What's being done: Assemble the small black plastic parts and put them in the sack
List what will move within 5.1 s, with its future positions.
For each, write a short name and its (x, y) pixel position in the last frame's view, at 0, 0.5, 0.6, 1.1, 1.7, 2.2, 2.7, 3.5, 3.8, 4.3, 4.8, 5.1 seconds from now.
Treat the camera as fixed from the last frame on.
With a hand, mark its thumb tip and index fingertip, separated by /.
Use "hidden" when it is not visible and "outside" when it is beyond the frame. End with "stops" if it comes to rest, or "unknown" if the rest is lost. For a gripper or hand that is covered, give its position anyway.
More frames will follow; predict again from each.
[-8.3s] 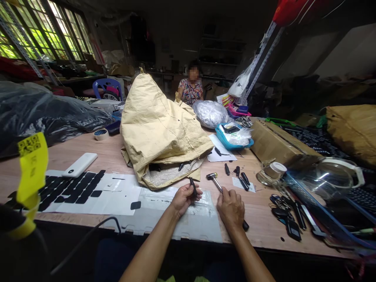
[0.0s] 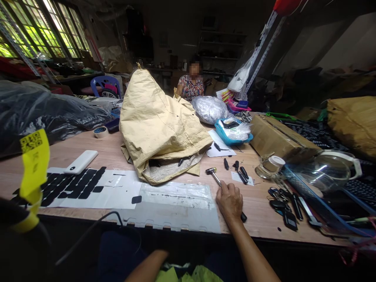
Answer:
small hammer with black handle: (219, 183) (218, 183) (218, 183) (219, 183) (218, 183) (218, 183) (218, 183) (219, 182) (219, 184) (220, 182) (211, 200) (204, 199)
small black plastic part: (180, 162) (180, 162) (180, 162) (180, 162) (181, 161) (191, 181) (194, 187) stops
right hand: (221, 188)/(220, 182) (222, 188)/(220, 182) (221, 188)/(220, 182) (221, 188)/(220, 182) (221, 188)/(220, 182) (221, 188)/(219, 183) (221, 188)/(220, 182) (221, 188)/(220, 183) (221, 188)/(220, 183) (223, 188)/(221, 182) (211, 209)/(208, 195) (208, 210)/(202, 194)

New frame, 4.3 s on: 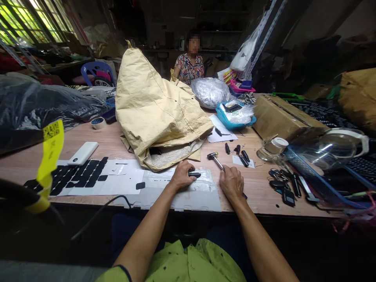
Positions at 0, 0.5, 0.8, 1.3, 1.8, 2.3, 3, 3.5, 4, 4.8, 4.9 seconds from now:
small hammer with black handle: (221, 167) (212, 184) (205, 183) (211, 181) (220, 161) stops
small black plastic part: (194, 174) (195, 173) (193, 172) (195, 174) (195, 172) (190, 163) (187, 161) (188, 163) (188, 165) stops
left hand: (194, 178)/(194, 173) (194, 176)/(195, 175) (194, 176)/(194, 175) (193, 176)/(194, 174) (194, 174)/(193, 174) (190, 166)/(193, 163) (189, 163)/(190, 167) (189, 164)/(191, 168) (191, 167)/(192, 166) (193, 169)/(193, 165) (194, 168)/(193, 166)
right hand: (224, 172)/(222, 166) (212, 191)/(209, 179) (209, 192)/(203, 178) (215, 190)/(210, 177) (224, 165)/(219, 159) (221, 163)/(219, 159) stops

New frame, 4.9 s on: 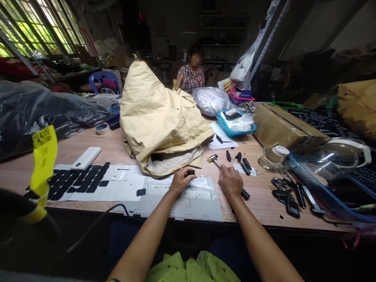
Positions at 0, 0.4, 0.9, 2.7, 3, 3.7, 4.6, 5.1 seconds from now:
small hammer with black handle: (220, 167) (220, 167) (220, 166) (221, 167) (221, 167) (221, 167) (210, 184) (201, 189)
small black plastic part: (156, 157) (156, 157) (156, 157) (156, 157) (156, 157) hidden (191, 182) (190, 181)
right hand: (223, 171)/(220, 166) (223, 171)/(220, 166) (223, 171)/(221, 167) (223, 171)/(221, 166) (223, 171)/(221, 167) (223, 171)/(221, 167) (213, 189)/(207, 179) (205, 195)/(198, 184)

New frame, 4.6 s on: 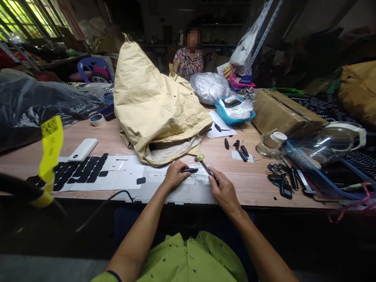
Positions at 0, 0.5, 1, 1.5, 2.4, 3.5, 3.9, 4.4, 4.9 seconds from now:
small hammer with black handle: (209, 172) (199, 176) (210, 166) (216, 156) stops
small black plastic part: (189, 170) (189, 169) (191, 170) (187, 161) (185, 167) (181, 165) (181, 166) (180, 163) (180, 163)
left hand: (189, 173)/(189, 169) (190, 173)/(191, 170) (190, 173)/(190, 169) (184, 165)/(187, 162) (182, 167)/(185, 169) (185, 167)/(185, 165) (185, 169)/(184, 168) (183, 166)/(185, 166) (182, 166)/(183, 165)
right hand: (211, 176)/(206, 167) (203, 182)/(196, 172) (213, 172)/(209, 164) (217, 159)/(215, 155) stops

